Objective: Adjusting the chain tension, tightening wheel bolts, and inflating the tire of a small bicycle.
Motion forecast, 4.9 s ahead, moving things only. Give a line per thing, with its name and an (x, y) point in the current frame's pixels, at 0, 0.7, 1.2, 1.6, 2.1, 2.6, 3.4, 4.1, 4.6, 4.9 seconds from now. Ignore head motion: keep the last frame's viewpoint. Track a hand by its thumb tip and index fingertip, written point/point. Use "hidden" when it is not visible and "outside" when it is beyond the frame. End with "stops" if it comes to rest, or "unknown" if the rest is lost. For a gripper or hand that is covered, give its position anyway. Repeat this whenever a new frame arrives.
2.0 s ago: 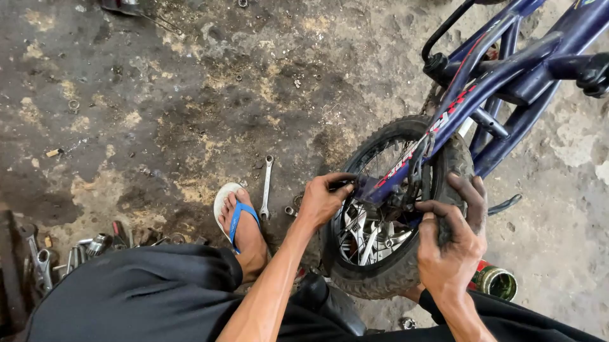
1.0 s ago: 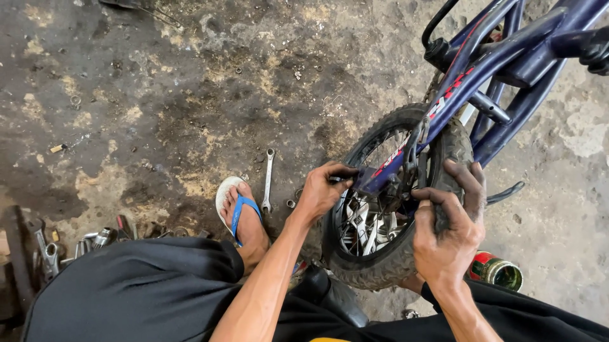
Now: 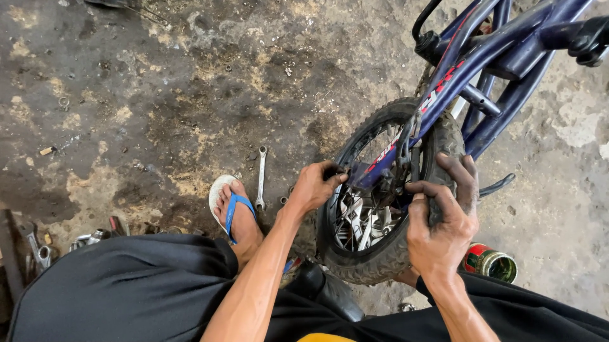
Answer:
small blue bicycle: (452, 108) (454, 114) (456, 110) (465, 110) (477, 117) (455, 114) stops
small dark axle nut: hidden hidden hidden hidden (331, 178) (340, 167) (328, 162) (337, 165) stops
left hand: (346, 178)/(344, 176) (296, 155)/(297, 143) (305, 189)/(306, 177) (304, 166)/(297, 168) (331, 180)/(333, 174) (336, 170)/(342, 163) (321, 167)/(331, 158) (336, 166)/(341, 161) (339, 162)/(336, 168) (337, 165)/(337, 159)
right hand: (420, 202)/(410, 192) (421, 197)/(412, 189) (420, 195)/(412, 187) (424, 191)/(417, 183) (425, 194)/(420, 185) (422, 196)/(414, 186) (418, 192)/(411, 184) stops

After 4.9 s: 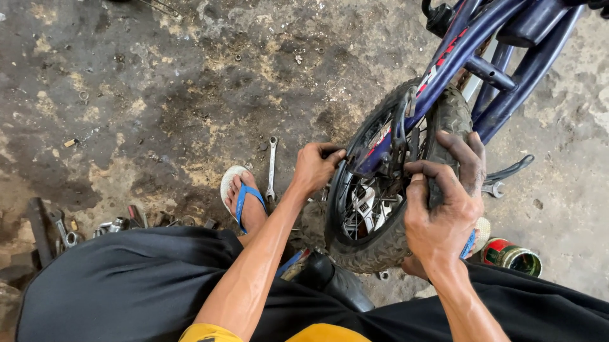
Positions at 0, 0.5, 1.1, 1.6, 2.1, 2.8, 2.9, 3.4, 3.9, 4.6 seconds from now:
small blue bicycle: (456, 92) (460, 93) (461, 91) (460, 91) (461, 94) (469, 94) (469, 94) (475, 94) (479, 95) (488, 97)
left hand: (342, 155)/(342, 148) (345, 155)/(347, 148) (344, 153)/(344, 150) (344, 147)/(342, 158) (343, 146)/(341, 160) (343, 150)/(343, 161) (342, 152)/(342, 162) (346, 151)/(344, 150) (347, 153)/(348, 153) (354, 138)/(339, 165)
right hand: (416, 181)/(408, 173) (420, 182)/(412, 173) (421, 182)/(412, 174) (417, 180)/(410, 171) (417, 181)/(410, 171) (425, 181)/(418, 172) (425, 180)/(418, 172) (428, 181)/(420, 171) (428, 183)/(422, 173) (433, 183)/(427, 173)

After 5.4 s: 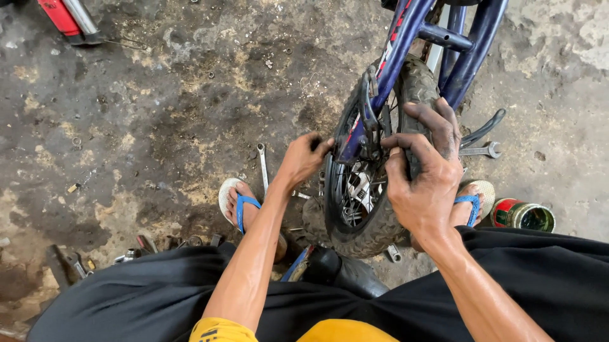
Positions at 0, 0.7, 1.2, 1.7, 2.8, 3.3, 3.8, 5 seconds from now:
left hand: (332, 140)/(327, 152) (323, 149)/(329, 140) (326, 145)/(329, 148) (327, 140)/(326, 153) (324, 139)/(321, 156) (329, 138)/(326, 153) (329, 153)/(330, 146) (328, 143)/(327, 154)

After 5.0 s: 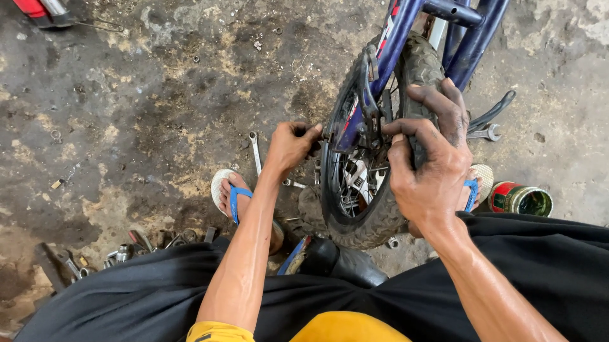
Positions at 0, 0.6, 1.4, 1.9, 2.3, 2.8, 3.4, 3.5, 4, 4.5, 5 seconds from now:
left hand: (320, 129)/(320, 140) (318, 121)/(316, 145) (326, 129)/(323, 137) (320, 138)/(324, 127) (320, 139)/(325, 129) (321, 131)/(323, 136) (322, 123)/(324, 124) (323, 130)/(321, 140) (313, 134)/(321, 124) (319, 127)/(319, 139) (314, 140)/(327, 127)

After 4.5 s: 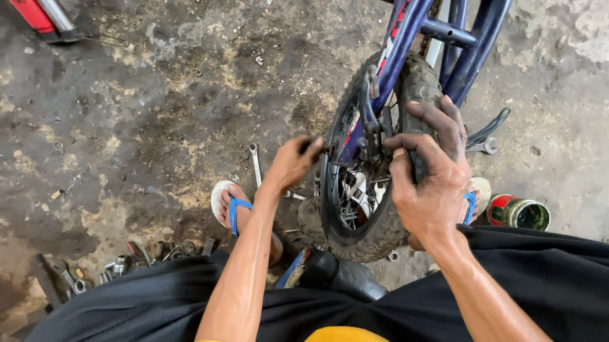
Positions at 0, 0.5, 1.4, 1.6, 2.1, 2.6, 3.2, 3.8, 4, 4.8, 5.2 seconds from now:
small blue bicycle: (421, 59) (419, 60) (416, 57) (417, 56) (420, 57) (423, 57) (424, 57) (421, 54) (421, 54) (399, 56) (376, 59)
small dark axle nut: (326, 148) (322, 150) (325, 147) (324, 148) (326, 146) (332, 145) (331, 147) (332, 145) (330, 146) (321, 148) (305, 152)
left hand: (321, 140)/(320, 152) (315, 153)/(329, 141) (324, 146)/(325, 143) (321, 136)/(320, 147) (324, 139)/(325, 137) (326, 148)/(333, 142) (326, 149)/(335, 141) (328, 145)/(334, 139) (326, 134)/(325, 141) (325, 146)/(327, 138) (313, 148)/(318, 139)
right hand: (398, 158)/(388, 150) (399, 159)/(389, 149) (397, 157)/(385, 149) (397, 157)/(385, 147) (399, 157)/(386, 147) (400, 157)/(388, 148) (399, 158)/(387, 148) (398, 157)/(386, 147) (399, 156)/(386, 146) (383, 154)/(384, 113) (359, 152)/(355, 124)

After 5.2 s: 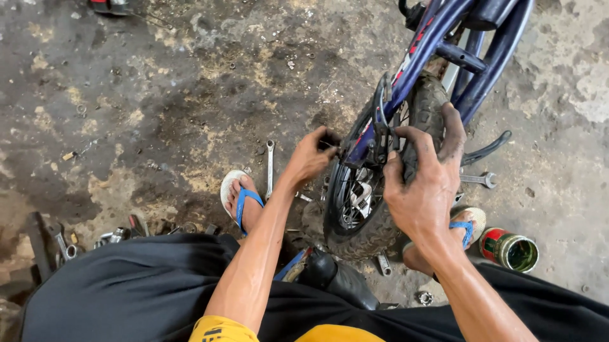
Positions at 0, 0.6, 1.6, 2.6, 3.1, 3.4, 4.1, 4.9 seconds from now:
small blue bicycle: (433, 80) (432, 84) (415, 84) (414, 83) (410, 79) (404, 80) (422, 81) (402, 95)
silver combination wrench: (270, 171) (270, 171) (270, 171) (270, 171) (270, 171) (267, 167) (302, 167) (294, 192)
small dark axle nut: (340, 151) (333, 151) (332, 153) (331, 153) (327, 152) (327, 152) hidden hidden
left hand: (334, 153)/(340, 145) (334, 134)/(336, 137) (339, 148)/(341, 144) (336, 148)/(336, 151) (297, 189)/(287, 198) (275, 179)/(262, 175) (311, 184)/(308, 180) (302, 220)/(297, 205)
right hand: (394, 159)/(399, 133) (417, 136)/(421, 130) (386, 144)/(380, 132) (392, 138)/(385, 130) (390, 137)/(379, 130) (388, 141)/(377, 132) (382, 137)/(372, 134) (366, 186)/(379, 163)

